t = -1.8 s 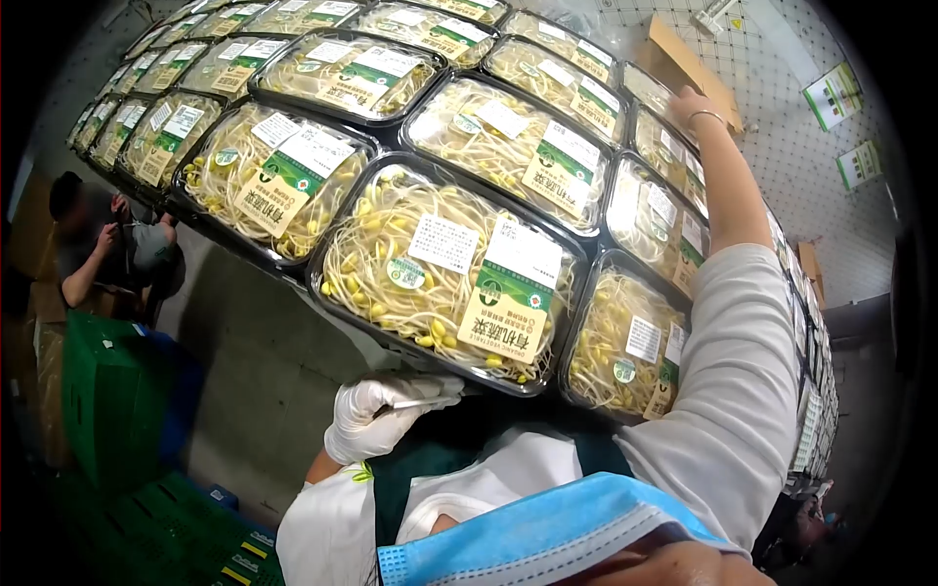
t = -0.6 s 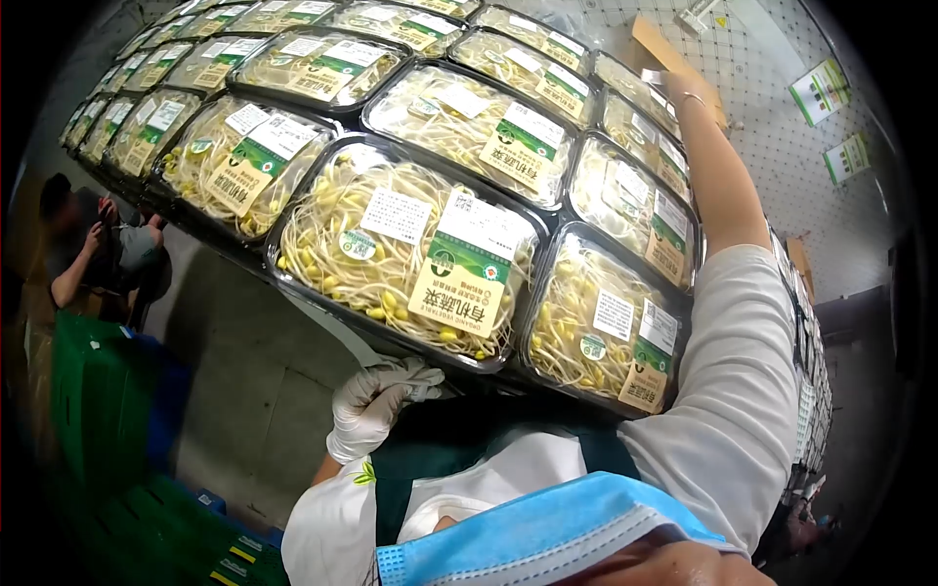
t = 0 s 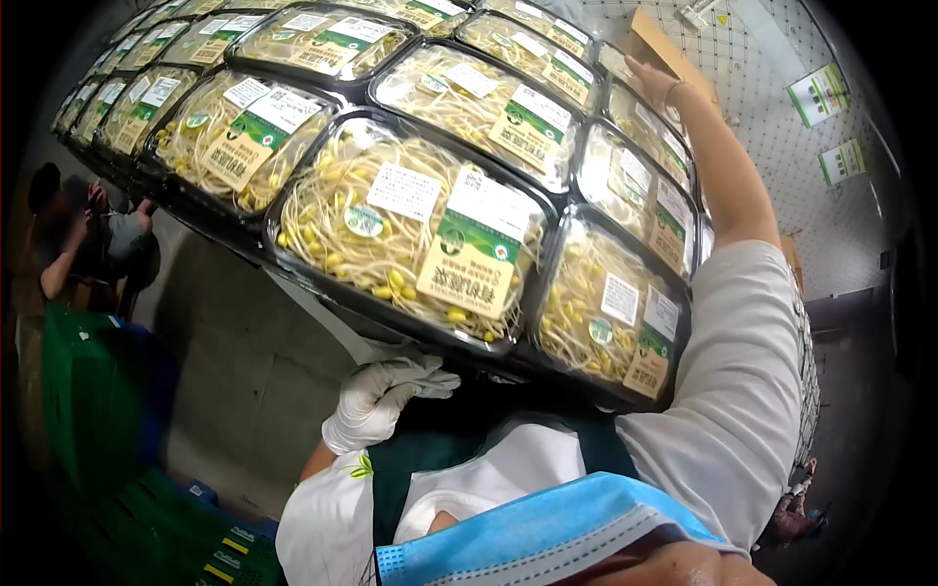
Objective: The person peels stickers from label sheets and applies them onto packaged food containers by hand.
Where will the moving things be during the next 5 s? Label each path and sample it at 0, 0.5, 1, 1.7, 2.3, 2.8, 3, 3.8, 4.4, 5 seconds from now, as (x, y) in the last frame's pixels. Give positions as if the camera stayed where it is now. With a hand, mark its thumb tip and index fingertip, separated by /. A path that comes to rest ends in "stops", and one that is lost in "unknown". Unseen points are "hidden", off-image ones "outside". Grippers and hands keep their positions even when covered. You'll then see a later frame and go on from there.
strip of white label stickers: (403, 366) (636, 488) (651, 485) (647, 448) (665, 456) (623, 432) (619, 446) (560, 412) (640, 449) (723, 472)
white printed sticker: hidden (672, 501) (707, 367) (712, 357) stops
left hand: (417, 387)/(433, 372) (637, 487)/(646, 483) (650, 480)/(667, 475) (640, 448)/(656, 445) (656, 451)/(675, 442) (618, 431)/(632, 429) (608, 447)/(636, 443) (562, 413)/(572, 412) (638, 455)/(657, 444) (751, 483)/(758, 474)
right hand: (629, 65)/(624, 54) (678, 482)/(688, 483) (720, 348)/(725, 342) (721, 249)/(725, 243) (727, 404)/(726, 365) (714, 176)/(716, 175) (716, 182)/(721, 177) (703, 127)/(705, 125) (741, 326)/(736, 291) (775, 461)/(779, 459)

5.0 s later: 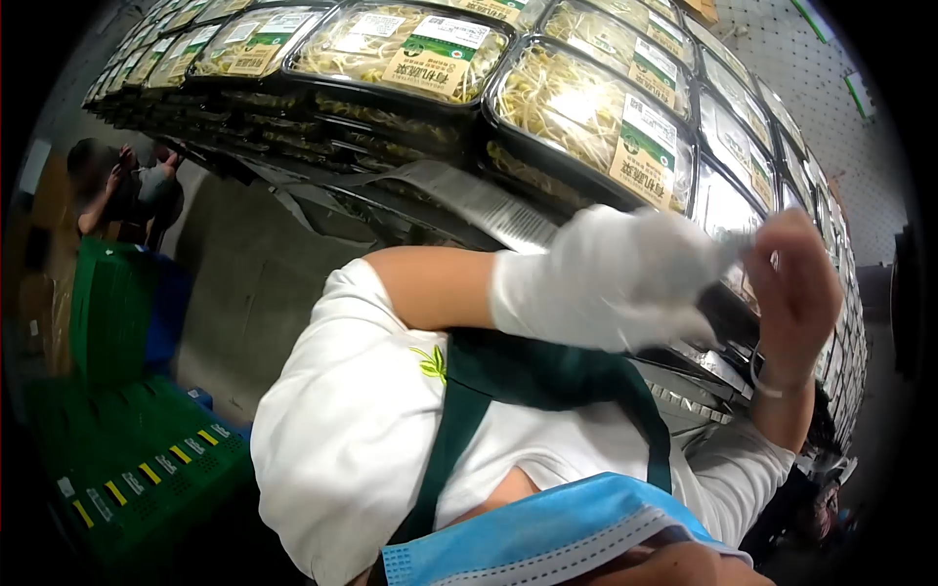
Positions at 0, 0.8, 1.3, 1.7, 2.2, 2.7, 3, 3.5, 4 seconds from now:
strip of white label stickers: (513, 220) (469, 213) (446, 160) (447, 142) (408, 152) (397, 137) (364, 112) (355, 130) (594, 287)
white printed sticker: (740, 246) (586, 84) stops
white printed sticker: hidden (505, 188) (610, 31) stops
left hand: (672, 308)/(677, 270) (476, 202)/(488, 199) (441, 162)/(454, 147) (465, 160)/(453, 133) (409, 161)/(406, 145) (404, 143)/(396, 133) (371, 119)/(373, 106) (358, 159)/(363, 130) (596, 295)/(588, 285)
right hand: (736, 242)/(744, 232) (516, 169)/(521, 146) (616, 24)/(637, 32) (505, 101)/(499, 73) outside (440, 110)/(417, 68) outside outside (661, 270)/(647, 226)

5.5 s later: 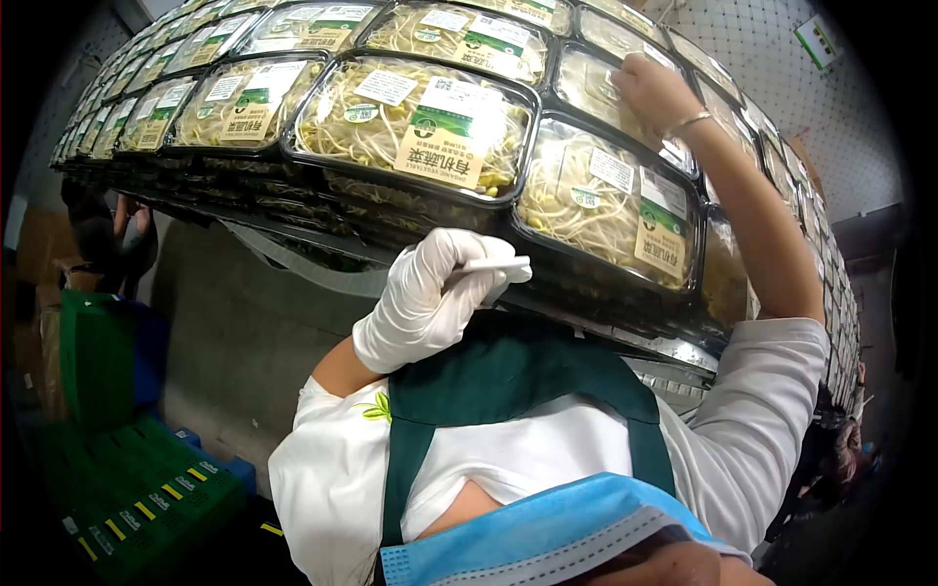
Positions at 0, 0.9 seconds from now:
strip of white label stickers: (492, 267) (434, 253)
left hand: (501, 277)/(500, 264) (442, 264)/(434, 257)
right hand: (615, 69)/(628, 72) (604, 17)/(612, 17)

